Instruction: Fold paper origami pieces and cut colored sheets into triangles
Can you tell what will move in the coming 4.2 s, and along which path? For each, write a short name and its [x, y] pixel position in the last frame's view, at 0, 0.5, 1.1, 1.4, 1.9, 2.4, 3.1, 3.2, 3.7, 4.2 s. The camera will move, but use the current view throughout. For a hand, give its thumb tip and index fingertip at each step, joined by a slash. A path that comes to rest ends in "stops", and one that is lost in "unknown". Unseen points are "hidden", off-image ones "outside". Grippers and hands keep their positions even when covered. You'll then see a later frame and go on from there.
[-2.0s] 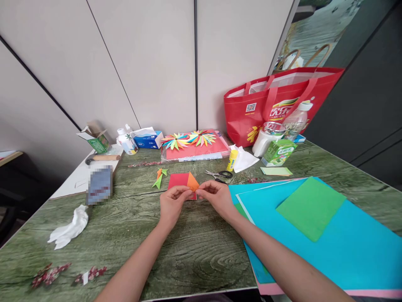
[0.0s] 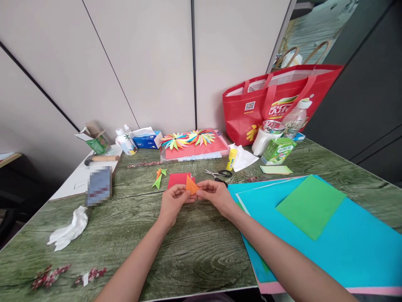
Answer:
orange folded origami piece: [191, 185] [188, 187] [189, 188] [190, 188] [188, 192] [189, 198] [191, 202] [191, 201] [196, 199] [197, 196]
left hand: [193, 191]/[192, 188] [193, 190]/[191, 193] [196, 192]/[194, 196] [195, 192]/[194, 194] [193, 193]/[191, 192] [190, 195]/[188, 192] [194, 200]/[192, 197] [194, 200]/[194, 193] [198, 196]/[194, 197] [199, 199]/[199, 195]
right hand: [196, 193]/[197, 187] [196, 194]/[197, 188] [195, 194]/[196, 192] [195, 193]/[196, 192] [194, 194]/[194, 193] [195, 191]/[194, 201] [193, 198]/[199, 207] [193, 199]/[198, 207] [197, 196]/[197, 198] [196, 195]/[199, 199]

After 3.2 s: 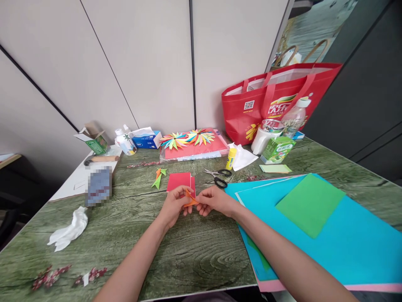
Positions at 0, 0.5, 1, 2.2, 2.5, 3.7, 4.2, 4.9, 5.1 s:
orange folded origami piece: [191, 200] [195, 199] [197, 196] [193, 190] [194, 191] [196, 190] [194, 192] [193, 196] [194, 191]
left hand: [194, 199]/[193, 193] [197, 196]/[193, 197] [199, 198]/[198, 195] [196, 193]/[191, 192] [193, 189]/[194, 195] [196, 195]/[194, 200] stops
right hand: [193, 198]/[197, 207] [196, 195]/[197, 198] [195, 195]/[198, 199] [193, 194]/[195, 193] [194, 193]/[196, 193] [194, 192]/[197, 194] [194, 194]/[196, 193] [194, 195]/[194, 195] [195, 192]/[197, 190]

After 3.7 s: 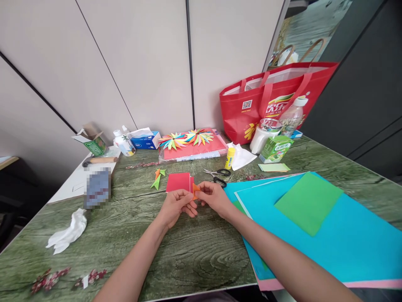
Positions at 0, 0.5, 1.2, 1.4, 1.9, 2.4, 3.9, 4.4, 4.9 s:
left hand: [195, 195]/[194, 200] [193, 192]/[195, 197] [195, 194]/[195, 198] [195, 193]/[197, 197] [194, 191]/[193, 196] [197, 193]/[194, 195] [193, 193]/[190, 192] [190, 192]/[189, 194] [192, 193]/[189, 190]

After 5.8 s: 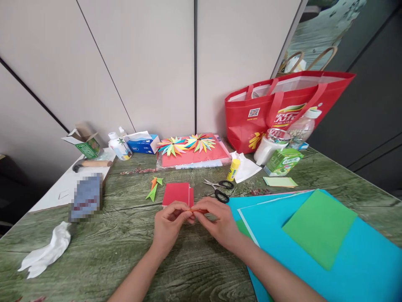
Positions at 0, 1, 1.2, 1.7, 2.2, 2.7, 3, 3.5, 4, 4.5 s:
orange folded origami piece: [192, 211] [198, 209] [194, 210] [193, 205] [193, 208] [192, 207] [192, 207] [195, 209] [194, 207] [191, 199]
left hand: [192, 212]/[190, 211] [196, 212]/[193, 215] [197, 214]/[194, 213] [194, 209]/[193, 208] [194, 211]/[196, 211] [195, 210]/[196, 212] [195, 211]/[194, 209] [195, 209]/[195, 207] [192, 205]/[198, 212] [192, 205]/[191, 203]
right hand: [197, 213]/[192, 211] [195, 211]/[196, 216] [196, 212]/[196, 217] [196, 209]/[197, 208] [195, 211]/[195, 211] [197, 208]/[197, 213] [196, 207]/[197, 209] [197, 205]/[202, 212] [196, 208]/[196, 205] [193, 213]/[190, 207]

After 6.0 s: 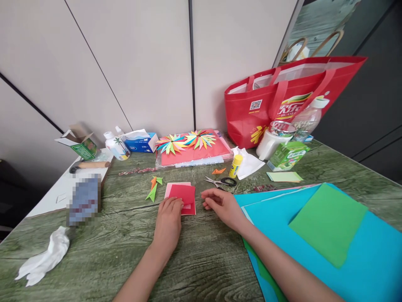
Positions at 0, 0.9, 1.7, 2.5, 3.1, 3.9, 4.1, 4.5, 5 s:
small red paper square: [182, 196] [192, 200] [187, 202] [184, 200] [184, 195] [182, 190] stops
stack of large blue paper sheets: [330, 247] [330, 247] [330, 247] [330, 247] [330, 247] [346, 258] [342, 263] [351, 270] [358, 276]
left hand: [180, 207]/[186, 204] [184, 207]/[188, 200] [173, 205]/[182, 206] [165, 203]/[170, 198] [189, 211]/[184, 205] [212, 243]/[225, 241] [246, 275]/[251, 258] outside/[276, 282] outside/[289, 300]
right hand: [205, 199]/[202, 196] [203, 204]/[198, 200] [217, 178]/[210, 176] [199, 211]/[191, 203] [200, 206]/[194, 197] outside/[295, 237] outside/[281, 240] outside/[286, 257] outside/[283, 254]

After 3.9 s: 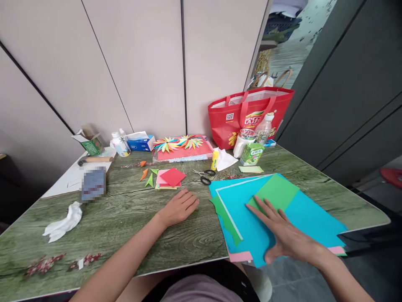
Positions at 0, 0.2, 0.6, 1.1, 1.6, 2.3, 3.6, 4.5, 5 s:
large green paper sheet: [226, 220] [226, 220] [226, 220] [226, 220] [226, 220] [243, 224] [249, 232] [255, 219] [262, 232]
left hand: [192, 207]/[201, 207] [212, 223]/[217, 214] [230, 243]/[231, 228] [235, 237]/[238, 237] [234, 233]/[235, 228] [235, 232]/[233, 225] [248, 251]/[247, 253] [241, 222]/[238, 224] [251, 238]/[254, 245]
right hand: [263, 257]/[249, 206] [244, 242]/[240, 208] [251, 247]/[241, 216] [252, 256]/[240, 215] [256, 245]/[241, 220] [258, 234]/[246, 223] [264, 240]/[246, 224] [264, 226]/[254, 226] [272, 232]/[243, 218]

